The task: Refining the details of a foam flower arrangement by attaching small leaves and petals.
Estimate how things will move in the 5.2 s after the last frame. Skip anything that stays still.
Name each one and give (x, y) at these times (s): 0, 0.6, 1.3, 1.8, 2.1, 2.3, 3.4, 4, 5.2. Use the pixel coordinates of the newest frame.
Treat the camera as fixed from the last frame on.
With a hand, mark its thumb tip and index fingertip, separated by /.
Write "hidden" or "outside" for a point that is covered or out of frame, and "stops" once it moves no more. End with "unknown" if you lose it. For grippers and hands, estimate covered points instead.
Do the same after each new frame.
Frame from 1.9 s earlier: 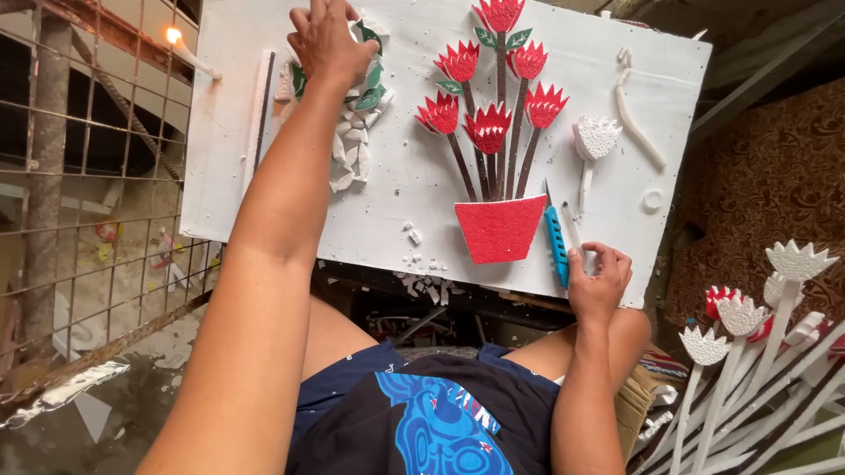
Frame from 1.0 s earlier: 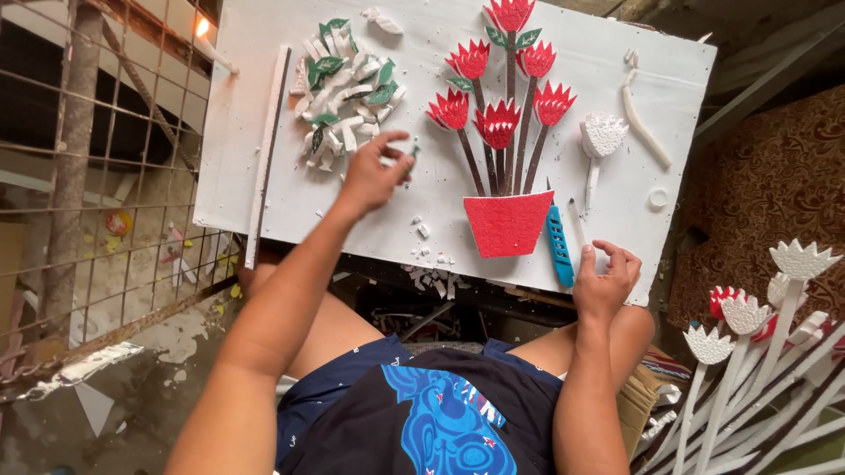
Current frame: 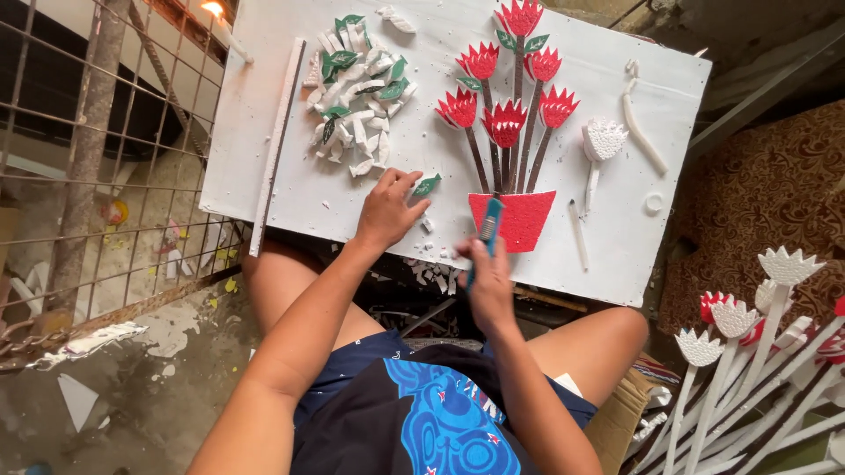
green foam leaf: (425, 186) (425, 191) (443, 166) (502, 87) (512, 74) (513, 72) (437, 181) stops
blue utility knife: (488, 231) (466, 224) (481, 225) (509, 227) (508, 228) (508, 228) (453, 234) (445, 234) (443, 235)
left hand: (425, 202)/(419, 175) (405, 197)/(423, 169) (453, 176)/(435, 144) (493, 81)/(486, 76) (504, 77)/(498, 77) (506, 77)/(502, 77) (422, 192)/(423, 180) (429, 195)/(427, 187) (427, 194)/(428, 190)
right hand: (478, 243)/(471, 239) (458, 237)/(451, 233) (465, 237)/(468, 224) (492, 240)/(497, 238) (493, 239)/(497, 236) (494, 238)/(496, 236) (451, 253)/(455, 230) (443, 252)/(446, 226) (443, 256)/(446, 224)

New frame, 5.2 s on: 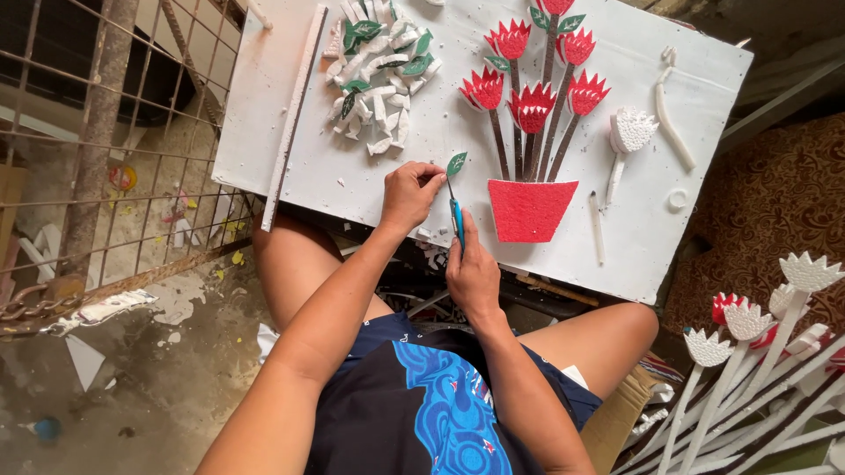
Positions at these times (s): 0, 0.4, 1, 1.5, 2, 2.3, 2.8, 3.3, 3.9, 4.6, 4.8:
blue utility knife: (457, 220) (455, 217) (455, 209) (454, 207) (457, 216) (461, 222) (481, 255) (482, 230) (484, 211) (474, 196) (474, 196)
left hand: (443, 177)/(444, 173) (442, 177)/(443, 172) (444, 176)/(444, 175) (440, 177)/(442, 175) (441, 181)/(441, 175) (405, 194)/(404, 185) (450, 179)/(447, 164) stops
right hand: (457, 242)/(462, 210) (455, 243)/(461, 207) (456, 239)/(463, 200) (456, 236)/(461, 198) (460, 248)/(463, 209) (464, 253)/(467, 213) (484, 277)/(487, 240) (481, 255)/(489, 216) (484, 230)/(486, 195) (479, 217)/(477, 182) (479, 218)/(477, 182)

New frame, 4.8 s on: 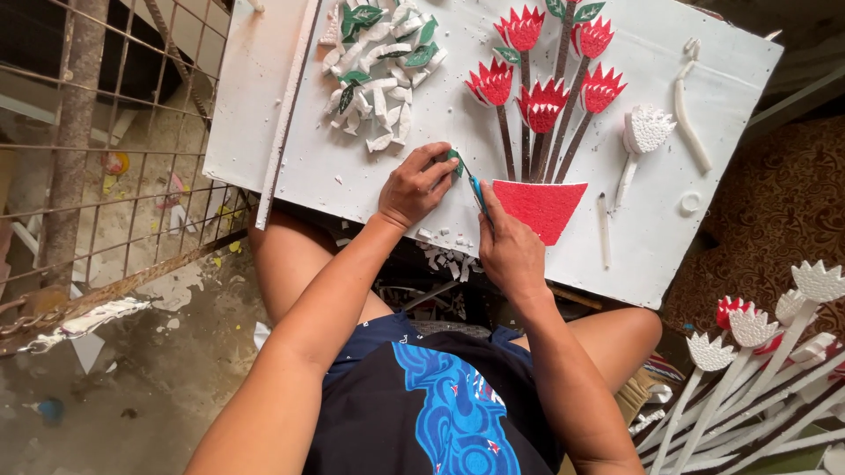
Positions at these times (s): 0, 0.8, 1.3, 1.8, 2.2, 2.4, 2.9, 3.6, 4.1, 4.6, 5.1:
green foam leaf: (454, 162) (453, 161) (453, 161) (454, 161) (454, 161) (453, 161) (455, 161) (456, 167) (448, 168) (433, 152) (446, 193)
blue utility knife: (478, 195) (475, 194) (470, 196) (468, 203) (467, 201) (466, 199) (467, 203) (598, 269) (579, 244) (579, 251) (579, 251)
translucent glue stick: (605, 231) (605, 231) (605, 231) (605, 231) (605, 231) (605, 231) (605, 231) (605, 231) (605, 231) (605, 222) (627, 250)
left hand: (450, 170)/(456, 162) (451, 169)/(456, 162) (452, 169)/(456, 163) (453, 168)/(455, 165) (453, 168)/(456, 165) (453, 168)/(455, 165) (453, 167)/(455, 164) (454, 171)/(453, 156) (458, 182)/(448, 163) (439, 156)/(436, 153) (458, 199)/(451, 191)
right hand: (482, 219)/(481, 181) (480, 216)/(477, 180) (470, 222)/(474, 186) (467, 232)/(475, 195) (462, 227)/(472, 189) (463, 225)/(471, 190) (464, 232)/(473, 196) (591, 283)/(604, 264) (570, 264)/(593, 240) (598, 228)/(609, 224) (626, 261)/(622, 256)

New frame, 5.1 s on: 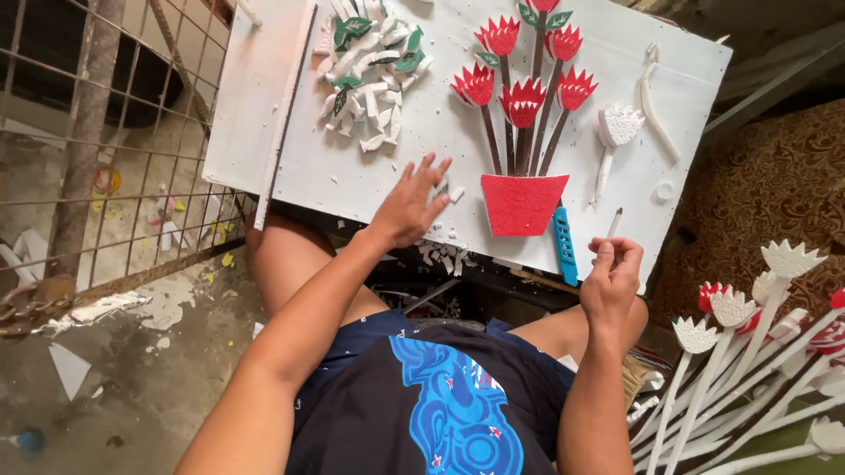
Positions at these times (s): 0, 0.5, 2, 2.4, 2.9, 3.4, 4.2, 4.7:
green foam leaf: (441, 189) (435, 164) (445, 161) (445, 162) (444, 162) (445, 159) (442, 161) (475, 148)
translucent glue stick: (611, 231) (537, 198) outside (416, 85) (469, 168) (470, 165) (577, 183) (584, 188)
left hand: (452, 193)/(445, 187) (439, 169)/(440, 167) (443, 161)/(446, 153) (440, 160)/(443, 155) (441, 163)/(439, 158) (444, 162)/(441, 157) (444, 162)/(446, 156) (476, 149)/(471, 131)
right hand: (611, 244)/(607, 240) (544, 212)/(542, 203) outside (418, 98)/(412, 80) (468, 173)/(468, 166) (468, 170)/(472, 165) (577, 185)/(579, 180) (596, 183)/(599, 181)

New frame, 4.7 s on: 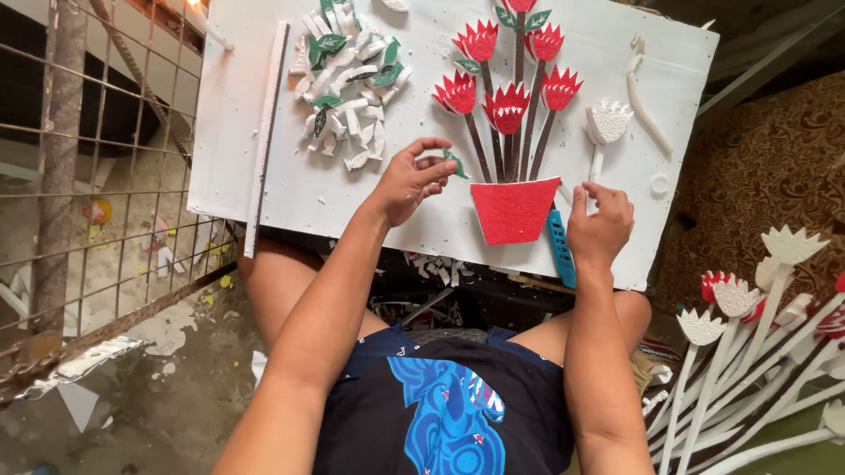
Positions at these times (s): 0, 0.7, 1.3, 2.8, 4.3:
green foam leaf: (454, 164) (507, 144) (506, 62) (516, 62) (517, 65)
left hand: (455, 165)/(450, 146) (494, 138)/(490, 135) (480, 154)/(454, 157) (491, 91)/(459, 82) (496, 95)/(486, 89)
right hand: (582, 190)/(584, 187) (510, 141)/(507, 112) (510, 53)/(510, 45) (524, 53)/(529, 42) (518, 63)/(538, 42)

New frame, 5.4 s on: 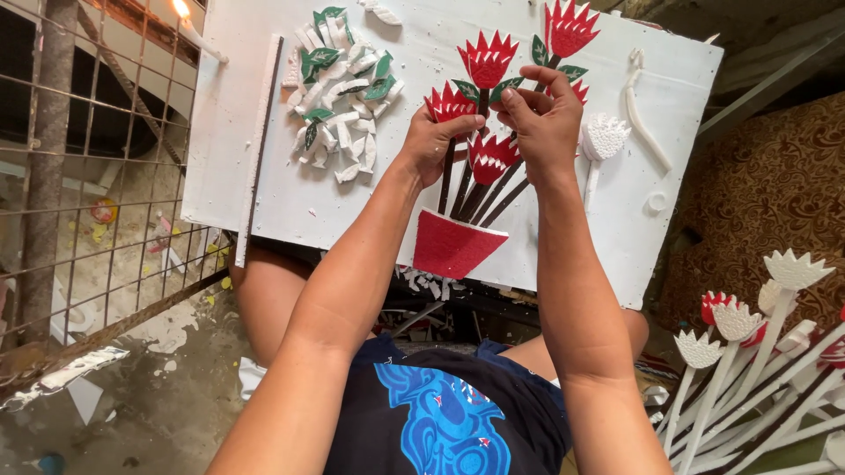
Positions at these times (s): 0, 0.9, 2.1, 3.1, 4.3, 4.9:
green foam leaf: (506, 90) (503, 90) (478, 87) (478, 87) (478, 87) (500, 94)
blue utility knife: (550, 254) (550, 254) (550, 254) (550, 254) (550, 254) (591, 255)
left hand: (486, 122)/(472, 112) (479, 122)/(468, 112) (429, 183)/(422, 177) (393, 271)/(381, 278) (443, 250)/(428, 249) (433, 245)/(426, 242)
right hand: (505, 91)/(520, 74) (499, 91)/(517, 74) (614, 247)/(617, 243) (612, 246)/(607, 248) (609, 256)/(608, 252) (574, 270)/(595, 253)

